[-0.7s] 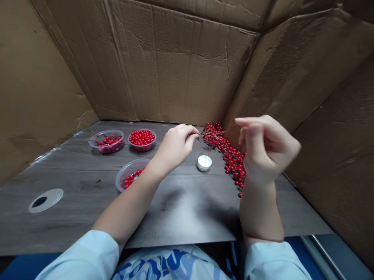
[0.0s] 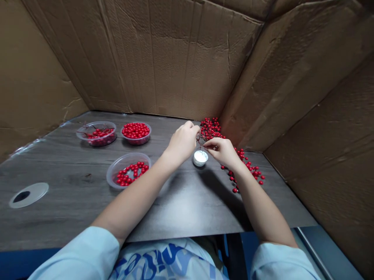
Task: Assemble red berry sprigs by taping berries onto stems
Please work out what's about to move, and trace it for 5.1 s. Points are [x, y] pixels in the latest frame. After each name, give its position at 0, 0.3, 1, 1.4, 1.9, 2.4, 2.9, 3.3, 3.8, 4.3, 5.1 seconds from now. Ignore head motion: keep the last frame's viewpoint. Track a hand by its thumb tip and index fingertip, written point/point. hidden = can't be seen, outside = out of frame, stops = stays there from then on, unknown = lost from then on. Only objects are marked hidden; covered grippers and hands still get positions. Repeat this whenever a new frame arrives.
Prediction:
brown branched stem: [201, 143] [203, 148] [203, 152] [202, 153] [201, 153] [201, 155] [201, 156] [201, 156] [200, 153] [200, 150] [202, 155]
left hand: [196, 133]/[198, 135] [200, 143]/[201, 144] [202, 149]/[201, 150] [194, 148]/[195, 152] [197, 149]/[198, 151] [196, 150]/[197, 152] [198, 150]/[198, 152] [198, 151]/[199, 153] [197, 148]/[198, 150] [196, 144]/[196, 145] [200, 150]/[200, 151]
right hand: [207, 149]/[202, 148] [208, 153]/[204, 153] [207, 155]/[201, 155] [207, 155]/[202, 154] [205, 155]/[200, 156] [204, 153]/[203, 157] [204, 154]/[203, 158] [204, 154]/[203, 158] [204, 154]/[202, 156] [204, 154]/[202, 151] [205, 155]/[201, 156]

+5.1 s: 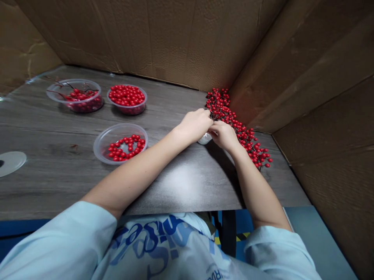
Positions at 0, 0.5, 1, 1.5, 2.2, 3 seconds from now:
brown branched stem: [209, 131] [209, 134] [209, 132] [210, 129] [203, 142] [190, 146]
left hand: [208, 125]/[207, 127] [208, 129]/[207, 129] [209, 126]/[208, 127] [207, 123]/[208, 123] [198, 143]/[200, 143] [192, 142]/[192, 146]
right hand: [211, 132]/[207, 133] [212, 132]/[207, 135] [213, 131]/[209, 133] [214, 131]/[212, 128] [204, 139]/[204, 134] [152, 114]/[152, 113]

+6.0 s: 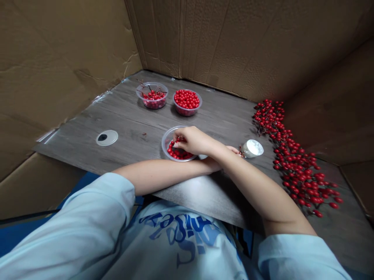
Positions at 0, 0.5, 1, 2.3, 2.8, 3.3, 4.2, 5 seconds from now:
red berry: hidden [242, 135] [250, 153] [245, 157] [244, 157] [243, 158] [239, 149] [241, 151]
right hand: [177, 145]/[175, 145] [238, 135]/[235, 130] [252, 150]/[252, 148] [247, 155]/[247, 152] [245, 156]/[246, 153] [244, 156]/[246, 153] [238, 159]/[240, 157] [237, 159]/[238, 157]

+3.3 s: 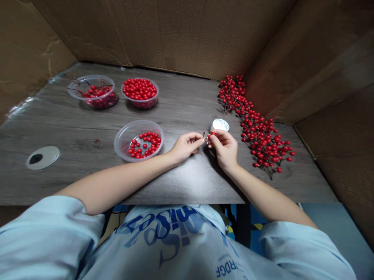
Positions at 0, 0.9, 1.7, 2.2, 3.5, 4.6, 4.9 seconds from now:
red berry: [209, 138] [205, 130] [206, 132] [206, 131] [206, 134] [205, 135] [204, 130]
left hand: [209, 140]/[204, 141] [202, 135]/[200, 137] [204, 137]/[201, 139] [204, 135]/[201, 138] [201, 139]/[201, 142] [201, 139]/[202, 142] [203, 135]/[200, 138]
right hand: [210, 136]/[211, 132] [205, 140]/[207, 137] [204, 140]/[206, 138] [204, 139]/[205, 137] [210, 141]/[208, 138] [207, 142]/[206, 140] [219, 133]/[217, 131]

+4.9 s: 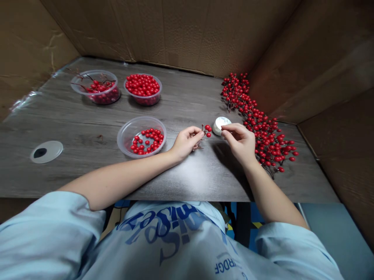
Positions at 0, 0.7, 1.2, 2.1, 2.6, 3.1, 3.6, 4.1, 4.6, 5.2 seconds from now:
brown branched stem: [201, 137] [208, 146] [216, 138] [234, 117] [232, 117] [233, 124] [230, 126] stops
red berry: [207, 128] [213, 136] [225, 134] hidden hidden hidden hidden hidden hidden hidden
red berry: [208, 135] [213, 145] [233, 137] hidden hidden hidden hidden hidden hidden hidden
red berry: [210, 130] [218, 142] [232, 129] hidden hidden hidden hidden hidden hidden hidden
left hand: [206, 132]/[203, 136] [215, 144]/[211, 146] [216, 134]/[214, 131] [222, 111]/[224, 107] [224, 110]/[228, 106] [231, 116]/[233, 115] [225, 118]/[230, 118] [224, 120]/[227, 120] [221, 122]/[224, 123] [219, 119]/[223, 120]
right hand: [222, 131]/[220, 129] [219, 137]/[213, 132] [229, 136]/[229, 135] [247, 124]/[246, 124] [243, 122]/[244, 121] [241, 127]/[241, 129] [239, 128]/[236, 129] [237, 127]/[234, 127] [236, 126]/[233, 127] [237, 125]/[236, 125]

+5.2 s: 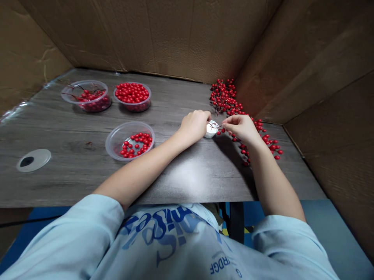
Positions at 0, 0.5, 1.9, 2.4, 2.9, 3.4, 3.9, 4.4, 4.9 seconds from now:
brown branched stem: [215, 127] [214, 127] [214, 126] [214, 120] [222, 114] [217, 121] [216, 124] stops
left hand: [205, 121]/[210, 122] [204, 123]/[207, 124] [203, 120]/[207, 122] [205, 113]/[207, 114] [211, 106]/[208, 110] [211, 116]/[208, 118] [213, 119]/[211, 121] [213, 122]/[210, 124] [213, 123]/[210, 125]
right hand: [223, 126]/[222, 127] [219, 125]/[217, 126] [221, 124]/[222, 123] [226, 125]/[226, 121] [231, 117]/[234, 120] [226, 124]/[228, 127] [226, 123]/[227, 128] stops

